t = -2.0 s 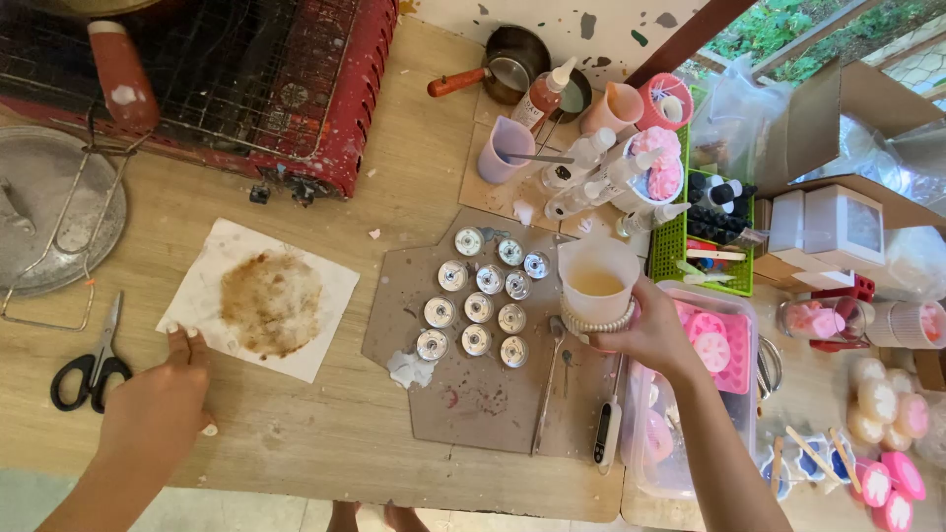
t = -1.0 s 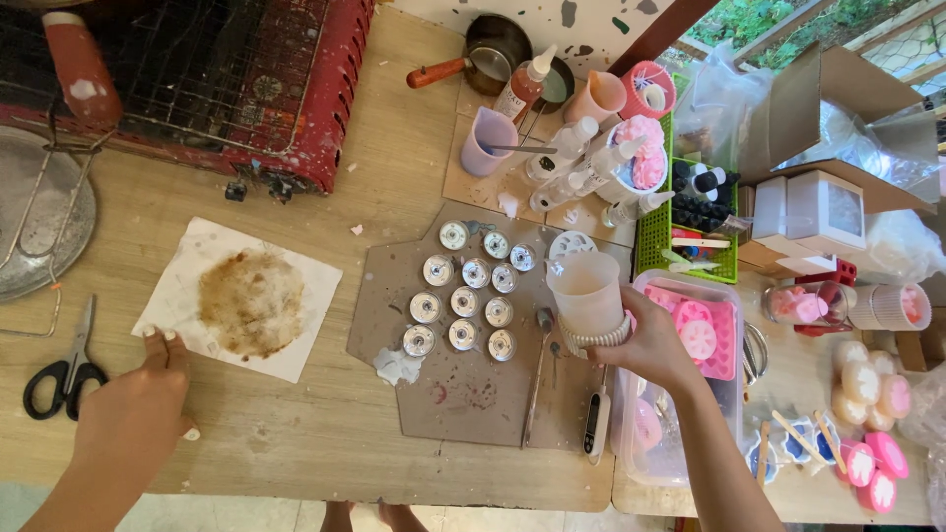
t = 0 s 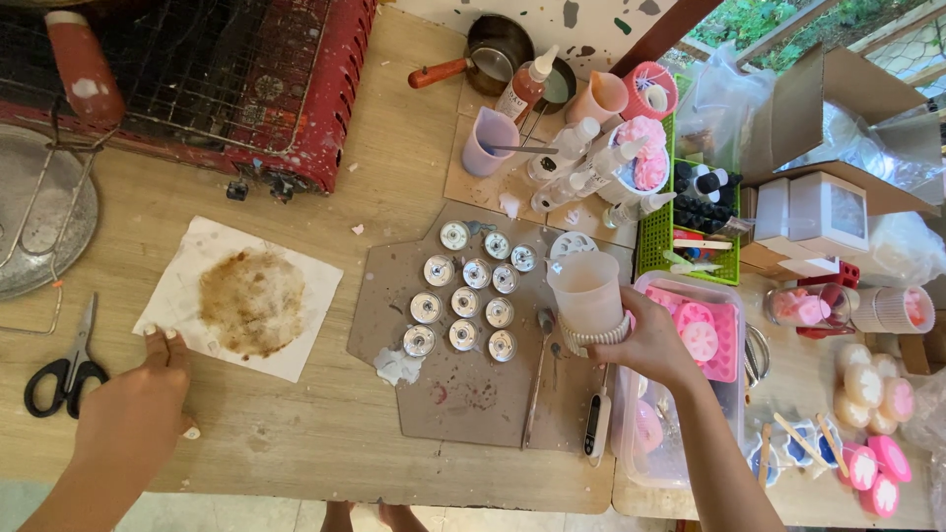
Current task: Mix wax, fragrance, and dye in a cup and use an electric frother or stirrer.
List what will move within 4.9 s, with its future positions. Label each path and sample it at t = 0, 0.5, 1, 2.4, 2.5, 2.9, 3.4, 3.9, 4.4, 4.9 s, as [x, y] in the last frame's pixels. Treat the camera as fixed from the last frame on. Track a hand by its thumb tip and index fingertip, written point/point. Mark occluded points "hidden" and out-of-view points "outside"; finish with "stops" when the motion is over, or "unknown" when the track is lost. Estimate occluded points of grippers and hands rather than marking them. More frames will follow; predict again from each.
translucent plastic measuring cup with ribbed band: [588, 299] [592, 297] [595, 295] [567, 319] [566, 319] [567, 318] [567, 317] [555, 309] [541, 310] [544, 311]
right hand: [593, 352]/[597, 297] [596, 353]/[599, 296] [593, 347]/[599, 288] [573, 370]/[576, 311] [572, 371]/[577, 314] [573, 371]/[576, 309] [572, 369]/[578, 312] [561, 361]/[562, 296] stops

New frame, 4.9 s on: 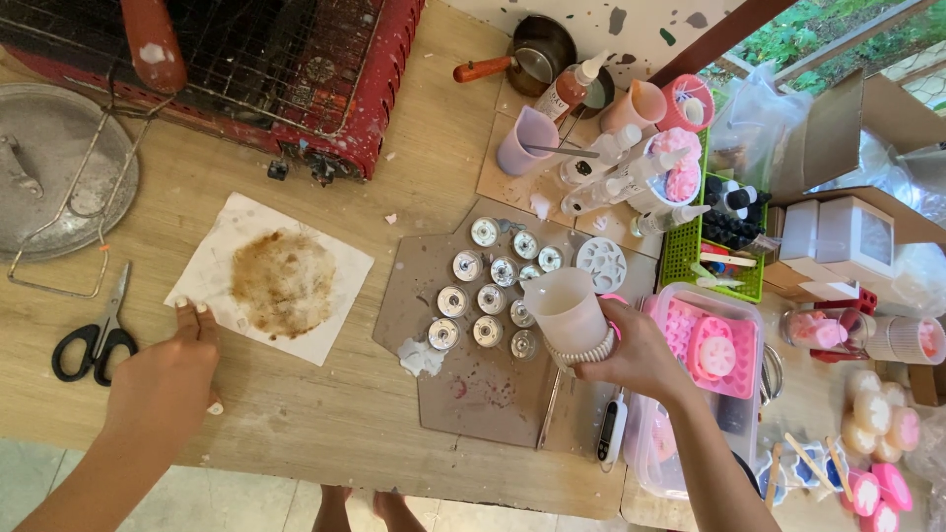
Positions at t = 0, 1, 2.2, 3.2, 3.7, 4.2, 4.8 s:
translucent plastic measuring cup with ribbed band: [569, 315] [582, 300] [541, 299] [544, 300] [557, 310] [526, 342] [519, 345]
left hand: [206, 396]/[200, 313] [204, 398]/[201, 313] [196, 378]/[201, 310] [198, 370]/[205, 310] [209, 392]/[203, 309] [206, 378]/[202, 306] [205, 358]/[204, 308]
right hand: [581, 372]/[582, 306] [578, 352]/[586, 283] [557, 356]/[557, 297] [559, 354]/[560, 296] [554, 369]/[561, 295] [534, 401]/[539, 333] [528, 406]/[538, 339]

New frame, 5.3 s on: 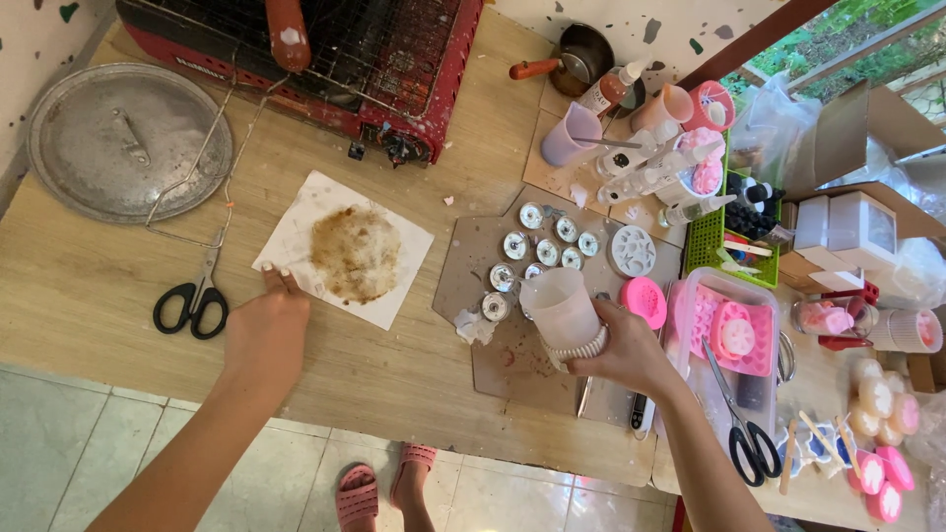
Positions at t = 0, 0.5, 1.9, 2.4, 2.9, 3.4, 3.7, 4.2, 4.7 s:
translucent plastic measuring cup with ribbed band: [563, 313] [565, 313] [593, 318] [591, 321] [590, 324] [620, 319] [618, 335] [615, 340] [611, 341]
left hand: [278, 323]/[279, 271] [278, 322]/[279, 270] [279, 323]/[281, 272] [278, 329]/[282, 276] [279, 344]/[285, 276] [285, 349]/[284, 276] [285, 352]/[282, 279] [274, 329]/[279, 274] [276, 332]/[278, 275]
right hand: [573, 367]/[579, 313] [573, 366]/[578, 308] [595, 369]/[610, 315] [596, 373]/[608, 324] [594, 375]/[607, 327] [609, 368]/[623, 317] [615, 386]/[629, 338] stops

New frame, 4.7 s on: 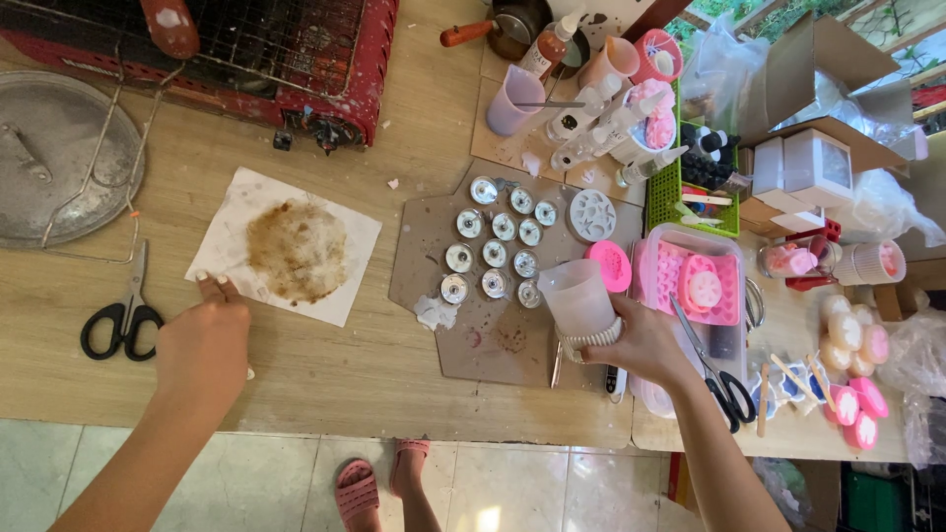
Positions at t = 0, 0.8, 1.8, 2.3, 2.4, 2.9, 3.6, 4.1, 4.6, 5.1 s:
translucent plastic measuring cup with ribbed band: [578, 304] [597, 304] [585, 332] [585, 332] [585, 332] [595, 323] [586, 319] [584, 332] [590, 329] [561, 319]
right hand: [585, 356]/[596, 304] [592, 355]/[601, 305] [592, 386]/[602, 334] [593, 385]/[604, 335] [593, 385]/[601, 333] [593, 376]/[604, 323] [581, 376]/[591, 318] [591, 383]/[600, 334] [592, 381]/[598, 330] [568, 371]/[573, 306]

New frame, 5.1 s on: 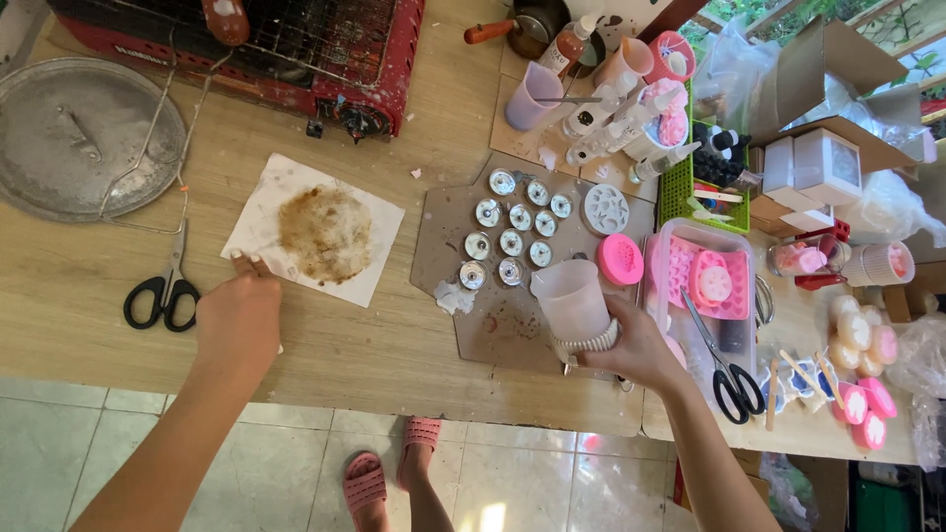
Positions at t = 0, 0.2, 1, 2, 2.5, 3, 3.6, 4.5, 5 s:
translucent plastic measuring cup with ribbed band: [573, 307] [569, 305] [572, 305] [586, 301] [582, 347] [544, 306] [535, 304] [541, 302] [542, 301]
right hand: [580, 357]/[585, 296] [579, 356]/[584, 302] [584, 354]/[584, 305] [583, 353]/[589, 301] [573, 375]/[602, 302] [550, 359]/[552, 304] [544, 353]/[548, 301] stops

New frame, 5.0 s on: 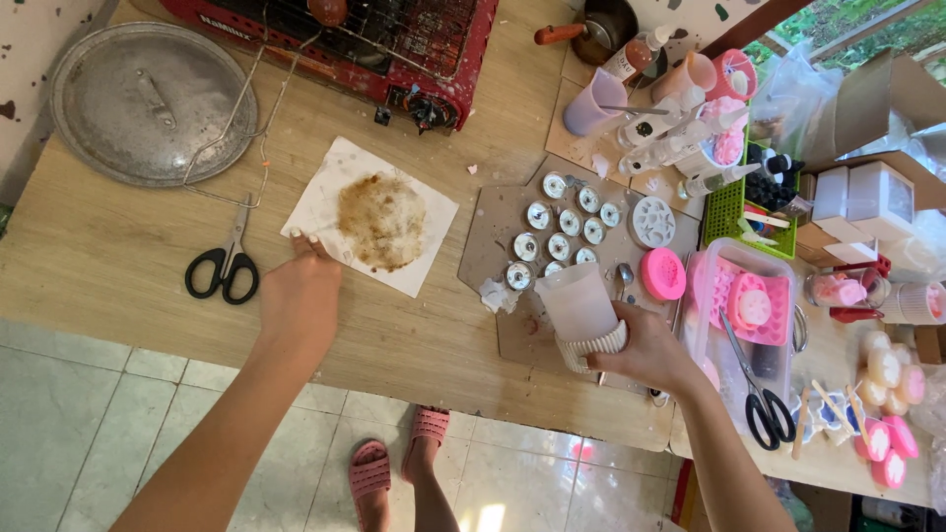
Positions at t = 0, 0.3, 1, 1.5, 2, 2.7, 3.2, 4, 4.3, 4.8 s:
translucent plastic measuring cup with ribbed band: [581, 312] [581, 312] [579, 311] [604, 340] [584, 349] [382, 226] stops
black saucepan with red-brown handle: [328, 10] [328, 10] [328, 10] [328, 10] [328, 10] [328, 10] outside outside [484, 79] [489, 129]
left hand: [309, 283]/[308, 238] [307, 283]/[305, 241] [309, 281]/[310, 237] [302, 290]/[304, 238] [310, 254]/[307, 215] [299, 287]/[298, 239] [310, 283]/[303, 237] [323, 288]/[304, 246] [314, 281]/[300, 245] [307, 278]/[298, 243]
right hand: [591, 363]/[596, 315] [593, 362]/[598, 319] [592, 362]/[597, 315] [572, 376]/[604, 329] [554, 376]/[623, 333] [429, 252]/[446, 189] outside [461, 131]/[467, 148] [494, 223]/[499, 231] [492, 257]/[502, 254]

